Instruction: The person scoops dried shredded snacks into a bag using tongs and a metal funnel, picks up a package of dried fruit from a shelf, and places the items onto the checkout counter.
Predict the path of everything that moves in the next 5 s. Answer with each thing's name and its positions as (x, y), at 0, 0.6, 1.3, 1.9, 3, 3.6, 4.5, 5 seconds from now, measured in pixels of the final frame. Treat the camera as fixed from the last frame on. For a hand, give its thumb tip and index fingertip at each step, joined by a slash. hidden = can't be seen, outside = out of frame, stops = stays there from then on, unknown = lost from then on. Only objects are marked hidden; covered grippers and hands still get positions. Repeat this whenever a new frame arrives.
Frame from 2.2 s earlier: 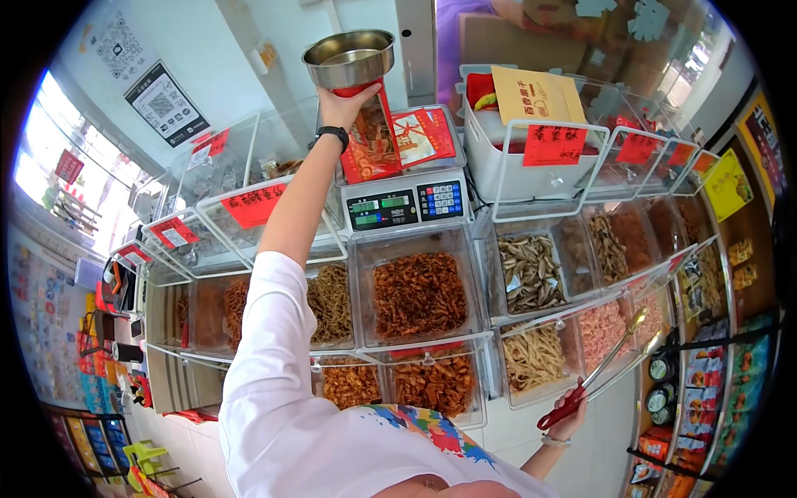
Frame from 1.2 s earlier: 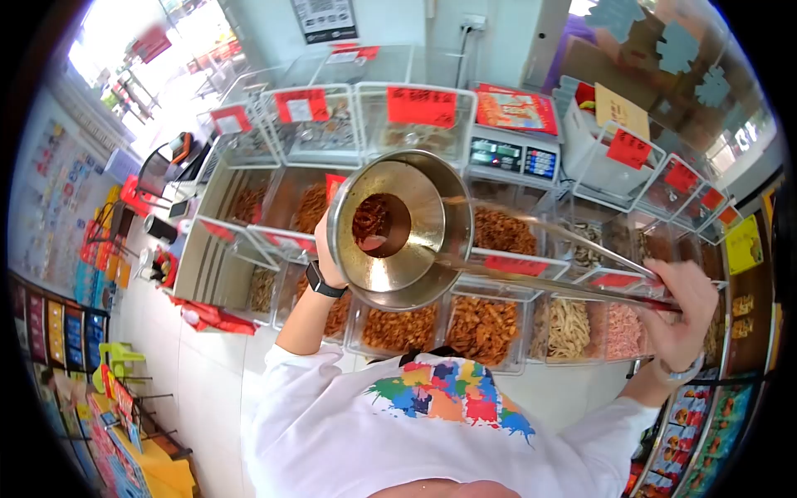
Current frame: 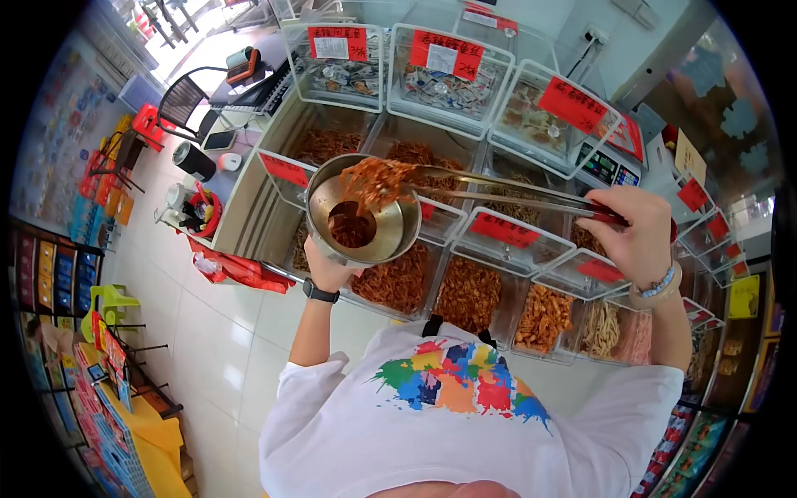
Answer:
metal funnel: (362, 212) (352, 197) (616, 123) (663, 86) (653, 81) (665, 197) (457, 287) (389, 228)
red-handled metal tongs: (523, 195) (513, 165) (656, 262) (657, 283) (652, 267) (712, 267) (588, 274) (532, 223)
red snack bag: (351, 229) (345, 210) (610, 202) (645, 120) (639, 120) (594, 146) (412, 248) hidden
left hand: (368, 251)/(346, 219) (370, 233)/(337, 204) (604, 173)/(603, 139) (664, 105)/(658, 82) (657, 105)/(648, 78) (665, 197)/(668, 170) (448, 288)/(433, 255) (377, 248)/(361, 225)
right hand: (590, 225)/(597, 200) (493, 168)/(497, 158) (658, 304)/(661, 298) (657, 317)/(660, 313) (654, 300)/(655, 299) (700, 318)/(710, 308) (555, 295)/(562, 284) (585, 233)/(585, 221)

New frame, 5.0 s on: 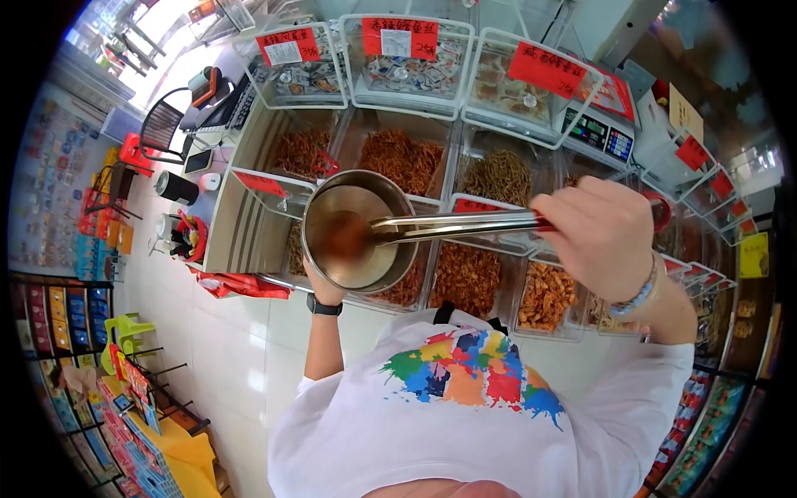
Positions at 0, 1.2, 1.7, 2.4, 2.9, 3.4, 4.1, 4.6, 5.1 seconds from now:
metal funnel: (359, 232) (417, 234) (675, 105) (641, 34) (641, 34) (641, 34) (700, 95) (686, 79) (639, 83)
red-handled metal tongs: (486, 224) (532, 169) (675, 264) (665, 260) (655, 248) (623, 210) (618, 222) stops
red snack bag: hidden hidden (651, 178) (626, 81) (623, 78) (622, 77) (666, 125) (647, 113) (657, 126)
left hand: (349, 254)/(330, 232) (427, 258)/(411, 230) (658, 151)/(651, 115) (642, 59)/(627, 34) (642, 60)/(611, 20) (641, 64)/(616, 29) (676, 118)/(666, 78) (654, 127)/(641, 89) (664, 148)/(649, 101)
right hand: (554, 228)/(552, 215) (583, 203)/(591, 181) (672, 311)/(676, 304) (666, 290)/(669, 287) (659, 280)/(662, 276) (639, 227)/(651, 219) (709, 115)/(699, 102) (689, 96)/(681, 89) (644, 98)/(642, 105)

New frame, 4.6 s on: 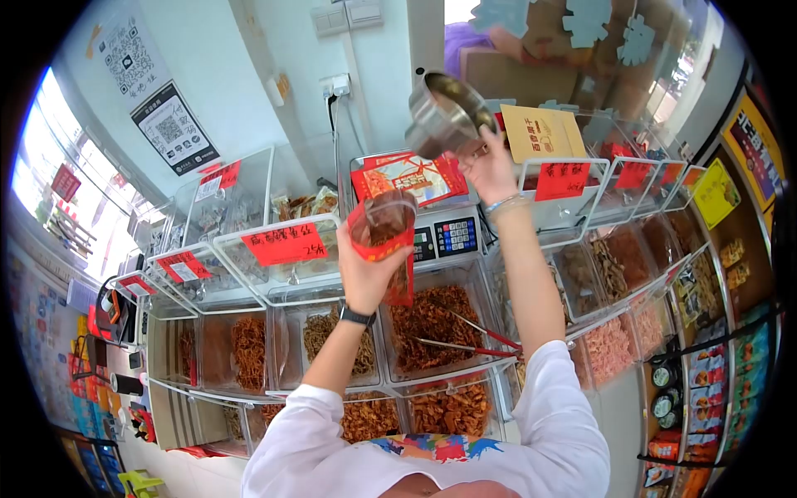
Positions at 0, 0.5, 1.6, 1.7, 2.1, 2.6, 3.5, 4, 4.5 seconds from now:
metal funnel: (448, 117) (426, 158) (418, 179) stops
red snack bag: (386, 239) (370, 277) outside outside outside outside outside stops
left hand: (410, 248)/(363, 211) (400, 297)/(339, 250) outside/(338, 491) outside outside outside outside outside outside
right hand: (483, 130)/(476, 124) (445, 170)/(460, 171) outside outside outside outside outside (392, 494)/outside (393, 494)/outside

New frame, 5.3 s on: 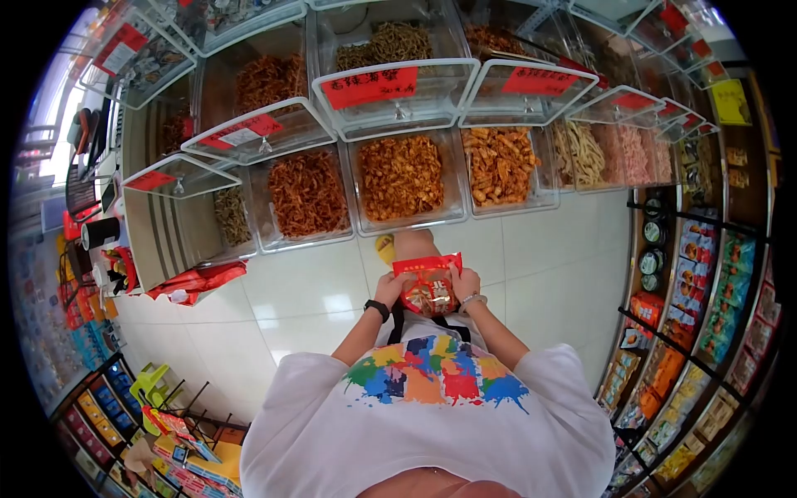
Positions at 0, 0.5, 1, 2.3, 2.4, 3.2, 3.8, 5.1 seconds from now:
red snack bag: (428, 284) (433, 283) (419, 332) outside outside outside (591, 475) (661, 416)
left hand: (406, 270)/(410, 274) (404, 266)/(406, 267) (405, 319)/(403, 315) outside outside outside (599, 470)/(600, 468) (659, 418)/(660, 424)
right hand: (450, 263)/(454, 278) (461, 272)/(455, 277) (415, 330)/(414, 315) outside outside outside (579, 489)/(577, 490) (654, 419)/(653, 413)

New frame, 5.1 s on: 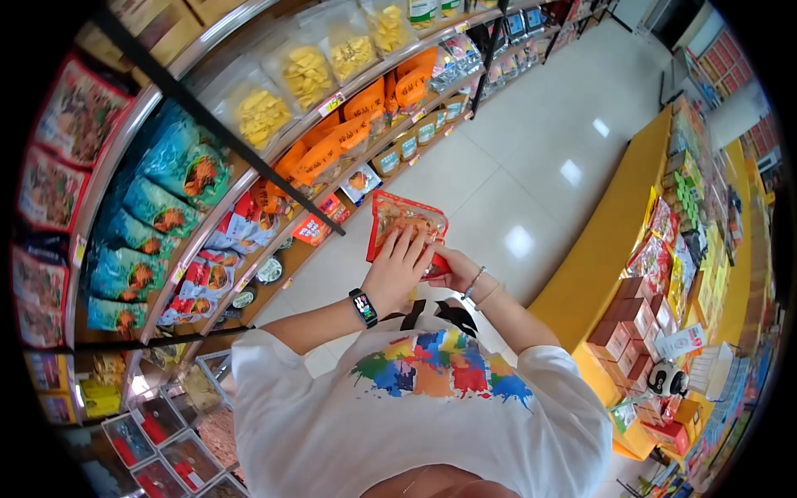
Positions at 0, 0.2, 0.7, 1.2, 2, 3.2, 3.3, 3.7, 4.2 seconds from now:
red snack bag: (407, 230) (419, 221) (425, 205) (430, 224) (484, 163) (382, 158) (369, 174) (291, 136) (303, 141)
clear bag of yellow dried fruit: (303, 72) (303, 72) (303, 72) (303, 72) (303, 72) (303, 72) (303, 72) (297, 78) (291, 39)
left hand: (418, 273)/(429, 238) (403, 240)/(409, 203) (412, 222)/(411, 198) (428, 217)/(416, 213) (394, 185)/(392, 172) (376, 168)/(384, 168) (355, 176)/(359, 175) (288, 156)/(280, 137) (292, 160)/(291, 141)
right hand: (431, 240)/(418, 255) (430, 215)/(419, 238) (426, 222)/(423, 181) (442, 214)/(442, 206) (476, 166)/(475, 167) (410, 158)/(397, 150) (360, 106)/(345, 94) (282, 53)/(280, 54) (298, 3)/(288, 0)

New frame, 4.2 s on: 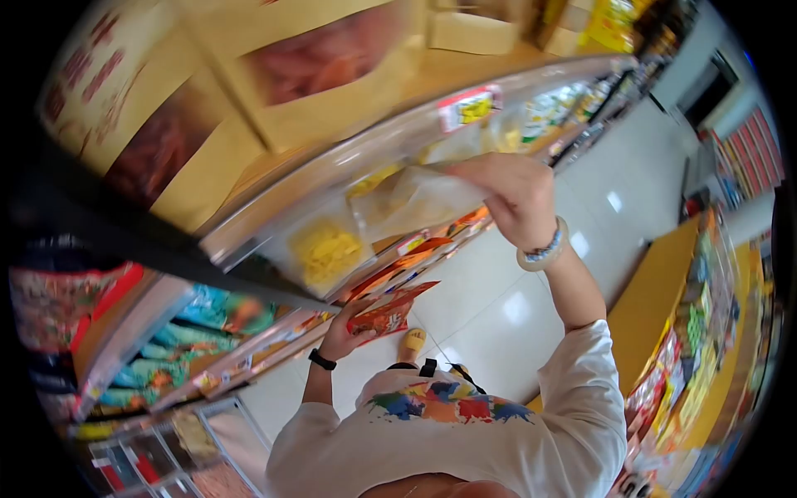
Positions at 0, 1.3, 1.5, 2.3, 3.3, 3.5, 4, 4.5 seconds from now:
red snack bag: (389, 311) outside outside hidden hidden hidden hidden hidden
clear bag of yellow dried fruit: (417, 200) outside outside hidden hidden hidden hidden hidden
left hand: (374, 334)/(372, 305) outside outside unknown

